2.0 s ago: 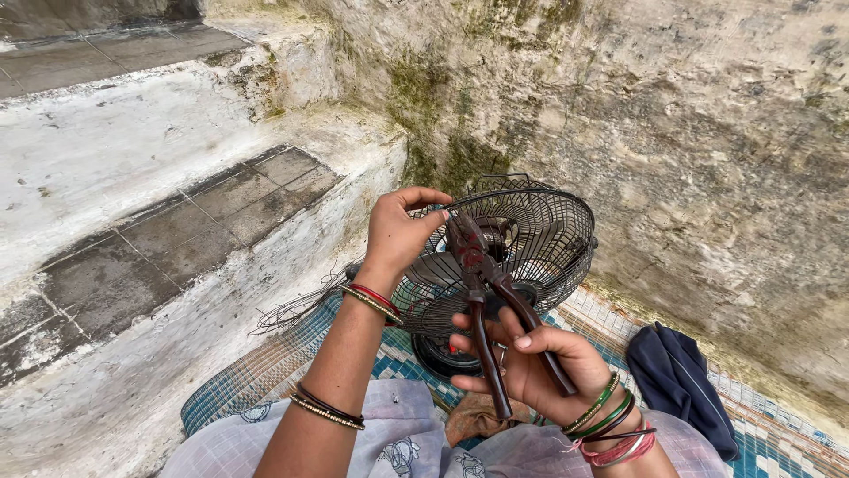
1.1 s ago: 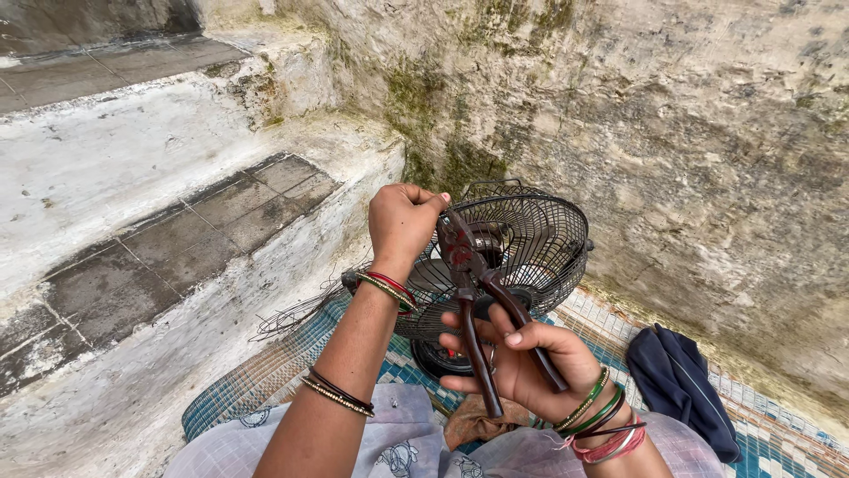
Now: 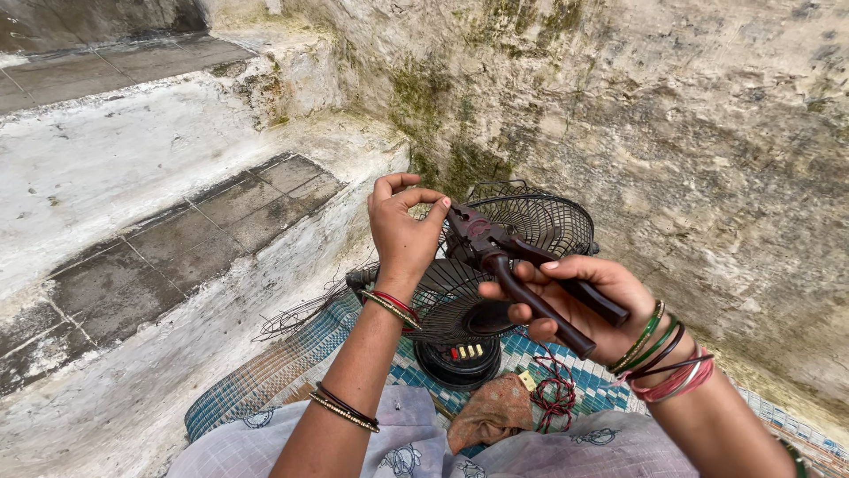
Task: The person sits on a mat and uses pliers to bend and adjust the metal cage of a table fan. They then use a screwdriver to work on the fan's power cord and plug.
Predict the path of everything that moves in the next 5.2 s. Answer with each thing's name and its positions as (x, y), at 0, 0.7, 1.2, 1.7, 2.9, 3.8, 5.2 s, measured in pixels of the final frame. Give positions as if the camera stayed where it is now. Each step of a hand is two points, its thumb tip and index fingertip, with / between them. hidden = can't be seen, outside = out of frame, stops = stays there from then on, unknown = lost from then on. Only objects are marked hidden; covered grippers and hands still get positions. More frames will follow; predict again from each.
dark maroon pliers: (508, 259) (542, 211) (521, 146) (505, 161) (500, 292) (485, 289) (442, 283)
left hand: (446, 203)/(440, 203) (446, 220)/(449, 208) (449, 225)/(454, 209) (452, 228)/(448, 195) (454, 213)/(449, 211) (451, 212)/(453, 208) (439, 218)/(451, 207)
right hand: (553, 266)/(523, 274) (586, 211)/(532, 186) (564, 129)/(504, 134) (547, 161)/(504, 137) (526, 326)/(493, 316) (510, 340)/(500, 316) (448, 342)/(436, 312)

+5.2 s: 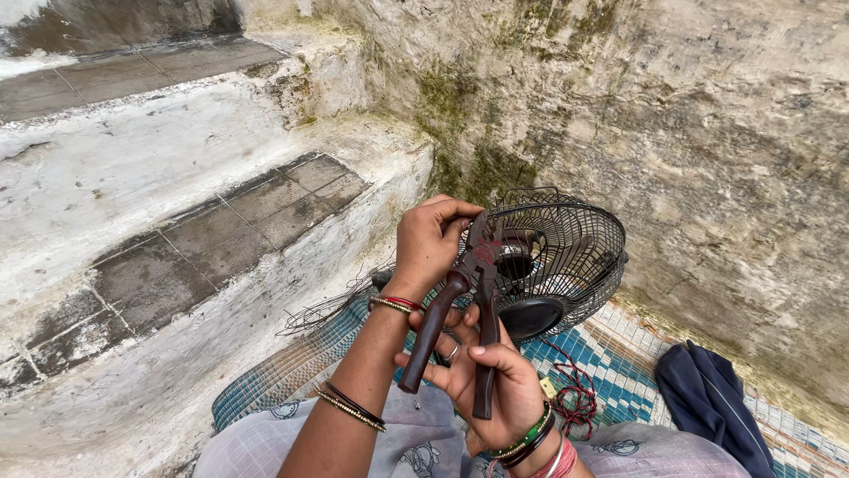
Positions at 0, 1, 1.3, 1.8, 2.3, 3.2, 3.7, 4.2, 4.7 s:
dark maroon pliers: (470, 288) (511, 286) (569, 253) (538, 169) (599, 175) (515, 296) (508, 288) (566, 252) (531, 178)
left hand: (466, 222)/(478, 212) (465, 220)/(476, 209) (470, 225)/(482, 217) (466, 221)/(480, 212) (483, 216)/(477, 215) (468, 229)/(480, 218) (464, 223)/(475, 211) (470, 229)/(484, 220) (467, 229)/(487, 220)
right hand: (474, 348)/(463, 318) (528, 330)/(498, 296) (601, 294)/(560, 265) (577, 152)/(554, 139) (654, 164)/(601, 139) (538, 330)/(526, 323) (526, 312)/(506, 307) (593, 292)/(570, 253) (565, 151)/(562, 148)

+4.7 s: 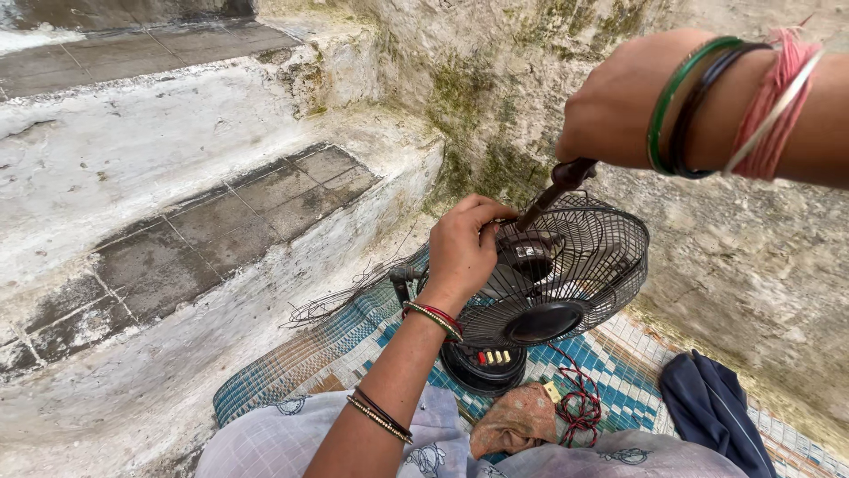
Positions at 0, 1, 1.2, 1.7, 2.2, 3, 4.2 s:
dark maroon pliers: (568, 178) (611, 292) (571, 311) (534, 300) (519, 297) (517, 292) (609, 196)
left hand: (493, 226)/(514, 218) (507, 220)/(503, 211) (508, 223)/(506, 213) (502, 219)/(511, 217) (494, 203)/(508, 221) (508, 257)/(537, 280) (522, 279)/(493, 211)
right hand: (607, 152)/(603, 149) (641, 330)/(648, 325) (604, 346)/(590, 341) (551, 342)/(543, 338) (541, 328)/(511, 319) (523, 329)/(507, 317) (690, 222)/(648, 200)

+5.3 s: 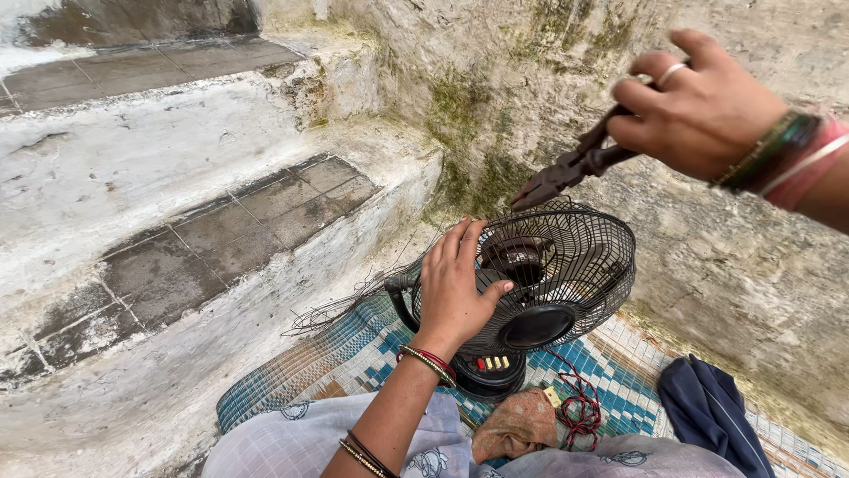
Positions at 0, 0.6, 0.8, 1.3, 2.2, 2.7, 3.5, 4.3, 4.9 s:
dark maroon pliers: (590, 155) (560, 315) (530, 303) (505, 301) (517, 290) (574, 247) (529, 203) (556, 313) (518, 322)
left hand: (512, 285)/(480, 221) (512, 287)/(480, 221) (499, 289)/(480, 221) (501, 299)/(479, 224) (493, 293)/(476, 220) (501, 293)/(476, 223) (501, 296)/(477, 221) (503, 299)/(478, 224) (490, 282)/(474, 221)
right hand: (634, 127)/(629, 116) (600, 386)/(571, 352) (560, 379)/(558, 357) (514, 366)/(528, 356) (517, 323)/(499, 301) (611, 287)/(565, 220) (587, 192)/(533, 190) (589, 359)/(570, 299) (537, 376)/(526, 314)

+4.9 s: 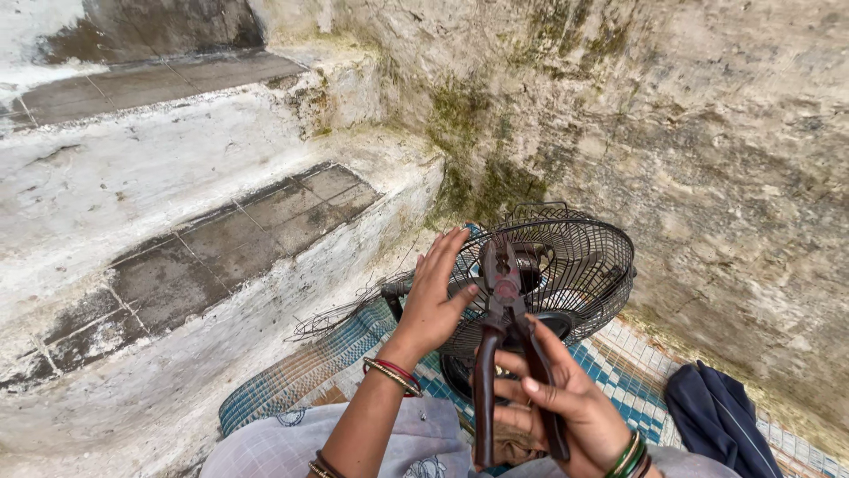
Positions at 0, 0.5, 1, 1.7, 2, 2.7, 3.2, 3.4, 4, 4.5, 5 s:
dark maroon pliers: (508, 325) (510, 326) (533, 350) (635, 456) (624, 418) (520, 310) (515, 299) (519, 294) (521, 291) (538, 290) (568, 266)
left hand: (482, 285)/(466, 224) (524, 337)/(527, 337) (548, 356)/(568, 358) (625, 443)/(648, 441) (552, 347)/(561, 350) (494, 293)/(467, 229) (495, 291)/(470, 226) (493, 292)/(471, 229) (490, 294)/(467, 232) (489, 301)/(467, 236) (488, 293)/(469, 230)
right hand: (525, 380)/(516, 317) (520, 400)/(525, 334) (553, 450)/(538, 395) outside outside/(622, 450) (570, 359)/(546, 345) (570, 348)/(532, 333) (564, 338)/(551, 332) (584, 318)/(566, 333) (594, 311)/(565, 322) (602, 279)/(571, 286)

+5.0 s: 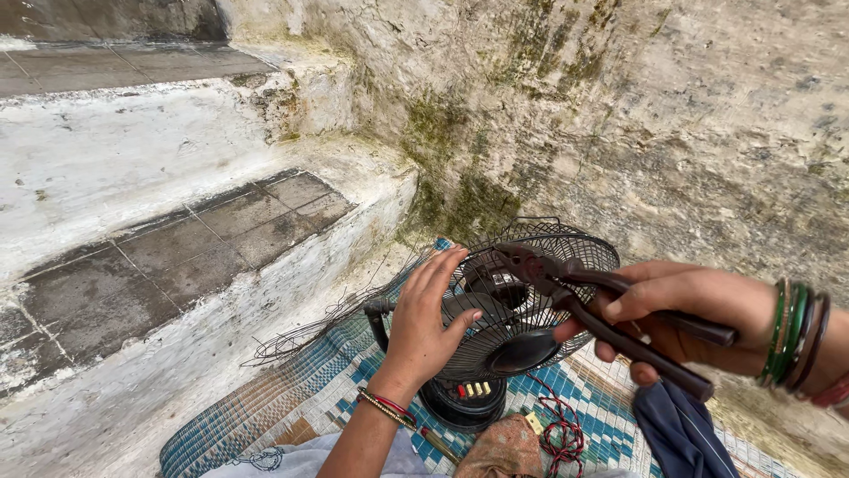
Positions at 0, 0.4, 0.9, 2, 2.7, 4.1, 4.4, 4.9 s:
dark maroon pliers: (574, 288) (585, 249) (581, 240) (527, 326) (550, 312) (572, 330) (538, 330) (539, 320)
right hand: (614, 303)/(576, 309) (621, 273)/(612, 277) (659, 252)/(637, 253) (574, 377)/(519, 335) (589, 340)/(557, 341) (607, 382)/(582, 364) (578, 369)/(554, 367) (586, 353)/(556, 357)

